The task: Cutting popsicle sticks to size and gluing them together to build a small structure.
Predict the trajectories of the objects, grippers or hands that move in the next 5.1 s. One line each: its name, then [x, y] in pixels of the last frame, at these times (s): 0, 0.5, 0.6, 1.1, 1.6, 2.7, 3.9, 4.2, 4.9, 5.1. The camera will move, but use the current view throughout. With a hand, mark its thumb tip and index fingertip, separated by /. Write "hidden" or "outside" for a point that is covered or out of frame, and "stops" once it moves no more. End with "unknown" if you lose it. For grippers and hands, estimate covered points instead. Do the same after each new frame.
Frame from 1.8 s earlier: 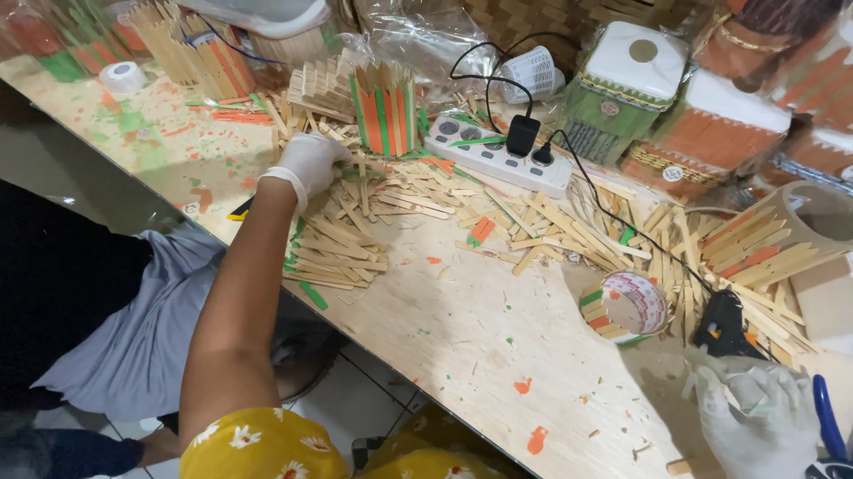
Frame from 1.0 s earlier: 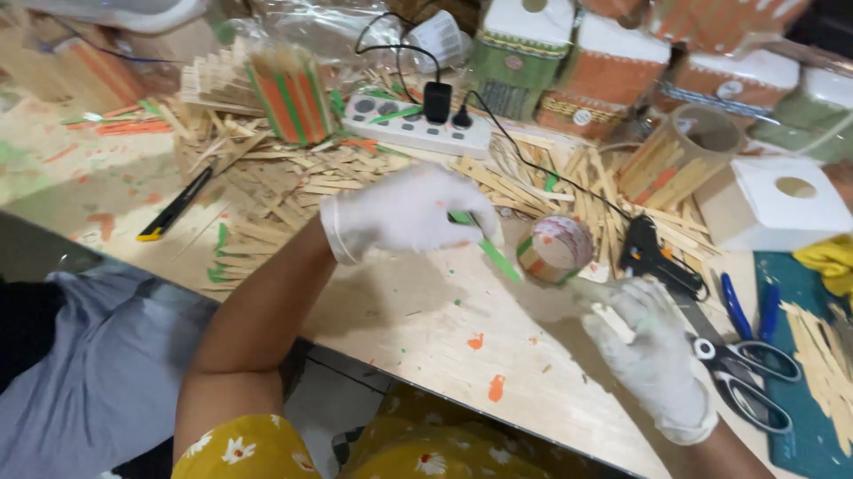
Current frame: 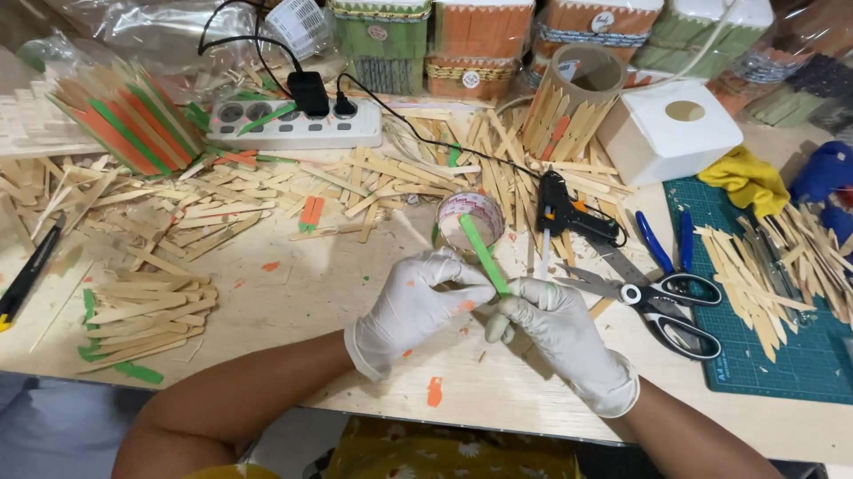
green popsicle stick: [484, 254] [475, 270] [474, 271] [457, 285] [483, 327] [464, 297] [455, 307] [454, 307] [452, 323] [452, 325]
black and white scissors: [642, 298] [642, 298] [642, 298] [642, 298] [640, 301] [522, 311] [496, 310] [494, 310] [496, 317] [500, 317]
left hand: [494, 296]/[486, 283] [481, 296]/[485, 296] [475, 296]/[483, 293] [449, 278]/[448, 302] [492, 317]/[480, 327] [478, 288]/[472, 274] [463, 287]/[444, 301] [464, 287]/[445, 301] [467, 303]/[460, 332] [460, 306]/[462, 328]
right hand: [494, 297]/[485, 317] [490, 316]/[484, 332] [491, 318]/[485, 330] [496, 312]/[494, 292] [670, 334]/[676, 288] [492, 341]/[508, 312] [478, 348]/[501, 338] [472, 345]/[494, 339] [477, 352]/[501, 345] [484, 362]/[499, 342]

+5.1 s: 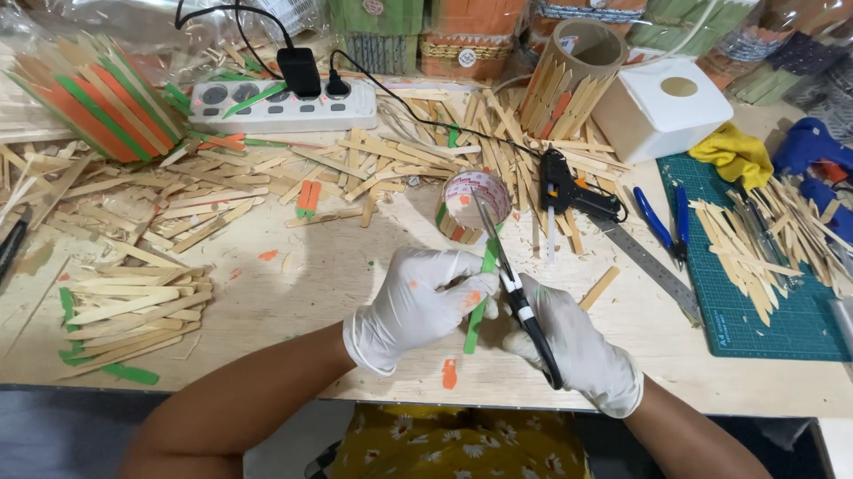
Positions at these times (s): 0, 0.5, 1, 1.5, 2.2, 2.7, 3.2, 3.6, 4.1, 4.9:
green popsicle stick: [480, 297] [487, 307] [458, 222] [588, 117] [621, 149] [623, 155] [620, 156] [621, 162] [634, 185] [617, 175]
black and white scissors: [516, 291] [517, 297] [570, 264] [612, 190] [619, 194] [619, 200] [615, 203] [618, 207] [734, 167] [743, 130]
left hand: [487, 277]/[490, 300] [498, 286]/[491, 299] [461, 229]/[464, 249] [598, 126]/[581, 109] [625, 162]/[608, 140] [621, 164]/[608, 141] [621, 164]/[610, 142] [621, 171]/[614, 144] [633, 193]/[628, 176] [578, 190]/[587, 189]
right hand: [502, 338]/[515, 317] [512, 329]/[512, 322] [551, 309]/[535, 299] [591, 260]/[573, 245] [577, 247]/[563, 231] [564, 254]/[562, 237] [570, 258]/[561, 242] [562, 242]/[574, 235] [628, 201]/[625, 193] [637, 172]/[640, 174]

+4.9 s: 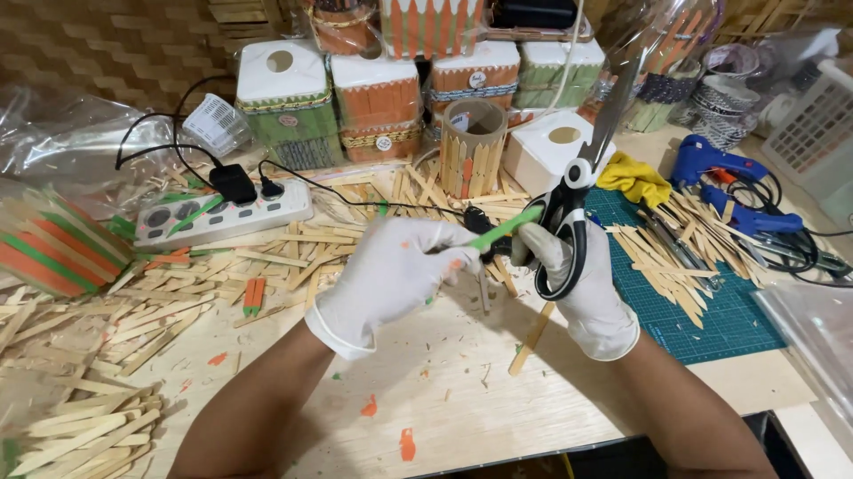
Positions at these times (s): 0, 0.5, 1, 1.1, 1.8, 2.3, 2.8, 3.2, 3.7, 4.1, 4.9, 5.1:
green popsicle stick: [501, 232] [496, 248] [498, 325] [496, 323] [501, 379] [491, 339] [504, 310] [463, 316] [457, 320] stops
black and white scissors: [574, 184] [555, 299] [530, 369] [526, 367] [545, 430] [566, 345] [577, 309] [520, 293] [508, 293] [513, 295] stops
tape roll core covered with short sticks: [405, 273] [405, 273] [405, 273] [405, 273] [405, 273] [405, 273] [412, 266] [441, 286] [443, 297] stops
left hand: [467, 252]/[477, 249] [475, 277]/[486, 265] [478, 352]/[492, 343] [474, 350]/[488, 341] [476, 402]/[483, 397] [502, 375]/[496, 351] [414, 315]/[412, 289] [453, 328]/[446, 289] [455, 329]/[449, 305] stops
right hand: [519, 225]/[525, 225] [533, 361]/[554, 345] [526, 415]/[534, 396] [519, 415]/[535, 404] outside/[521, 400] [500, 383]/[512, 368] [506, 353]/[527, 339] [493, 347]/[502, 328] [473, 342]/[485, 326] [475, 353]/[488, 332] [485, 350]/[499, 334] [482, 355]/[496, 340]

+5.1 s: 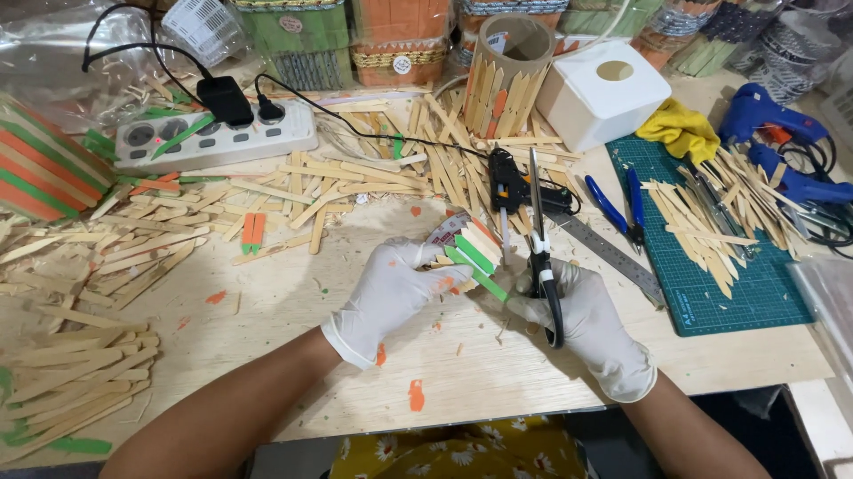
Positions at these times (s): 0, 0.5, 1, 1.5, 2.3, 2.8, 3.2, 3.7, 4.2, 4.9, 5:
green popsicle stick: [476, 274] [476, 273] [472, 273] [472, 273] [474, 275] [476, 273] [479, 273] [477, 274] [475, 272] [512, 118] [510, 124]
black and white scissors: [541, 253] [538, 253] [530, 261] [528, 262] [529, 261] [534, 257] [534, 260] [529, 268] [527, 267] [528, 226] [496, 208]
tape roll core covered with short sticks: [462, 250] [464, 250] [461, 250] [461, 251] [462, 251] [463, 250] [465, 250] [464, 250] [462, 247] [458, 84] [460, 93]
left hand: [480, 285]/[469, 264] [465, 275]/[455, 264] [456, 268]/[454, 265] [465, 281]/[461, 265] [469, 283]/[463, 263] [469, 283]/[460, 268] [477, 285]/[466, 268] [476, 285]/[468, 270] [470, 274]/[464, 259] [479, 138]/[460, 119] [481, 140]/[462, 123]
right hand: [500, 312]/[516, 297] [506, 308]/[520, 293] [486, 306]/[503, 291] [494, 309]/[509, 293] [488, 309]/[502, 289] [504, 310]/[516, 292] [500, 309]/[515, 292] [499, 313]/[511, 295] [495, 310]/[511, 290] [491, 266]/[466, 259] [445, 251]/[454, 233]

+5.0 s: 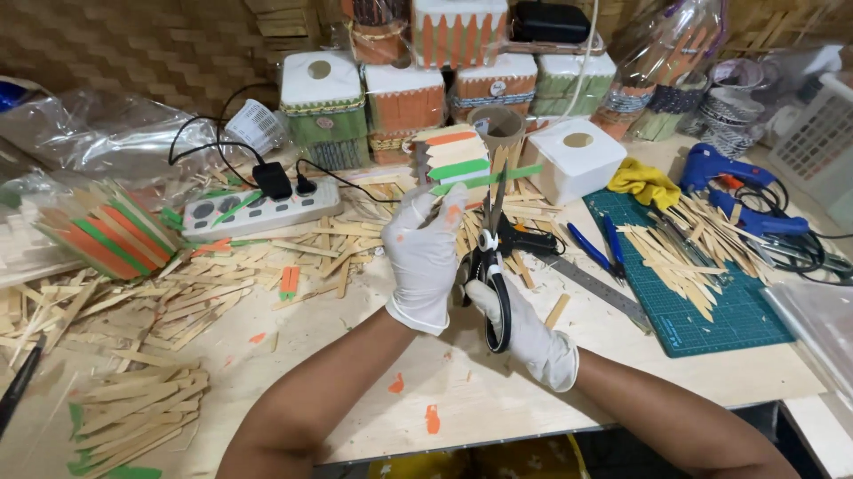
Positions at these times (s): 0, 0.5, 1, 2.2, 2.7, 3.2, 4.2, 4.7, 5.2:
green popsicle stick: [488, 180] [491, 200] [495, 198] [542, 166] [543, 172] [539, 165] [505, 193] stops
black and white scissors: [488, 247] [494, 243] [499, 244] [532, 211] [529, 215] [536, 215] [498, 245] stops
tape roll core covered with short sticks: [450, 161] [460, 185] [464, 185] [408, 292] stops
left hand: [468, 192]/[453, 181] [463, 214]/[449, 204] [474, 211]/[459, 199] unknown
right hand: [449, 283]/[456, 272] [470, 278]/[475, 283] [478, 275]/[481, 287] [517, 227]/[493, 248] [445, 266]/[433, 281] [423, 296]/[419, 311] [479, 274]/[486, 282] stops

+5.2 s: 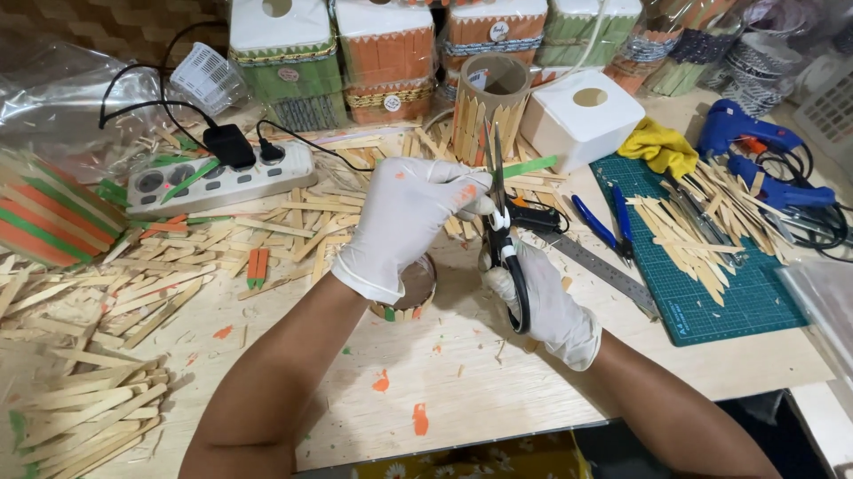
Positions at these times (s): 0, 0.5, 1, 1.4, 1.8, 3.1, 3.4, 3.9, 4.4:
green popsicle stick: [512, 170] [505, 172] [516, 256] [494, 312] [489, 285] [480, 283] [470, 278] [505, 274] [547, 285]
black and white scissors: [501, 228] [497, 227] [513, 295] [520, 329] [536, 313] [505, 316] [519, 306] [558, 332] [553, 338]
left hand: [490, 186]/[490, 180] [479, 191]/[485, 181] [490, 281]/[495, 276] [503, 310]/[504, 315] [480, 299]/[485, 283] [473, 304]/[467, 279] [476, 291]/[482, 279] [493, 279]/[522, 291] [534, 309]/[534, 287]
right hand: [478, 268]/[486, 268] [471, 267]/[484, 271] [490, 335]/[496, 340] [522, 360]/[540, 391] [517, 360]/[530, 342] [487, 366]/[507, 359] [496, 346]/[507, 361] [562, 395]/[541, 408] [557, 406]/[518, 370]

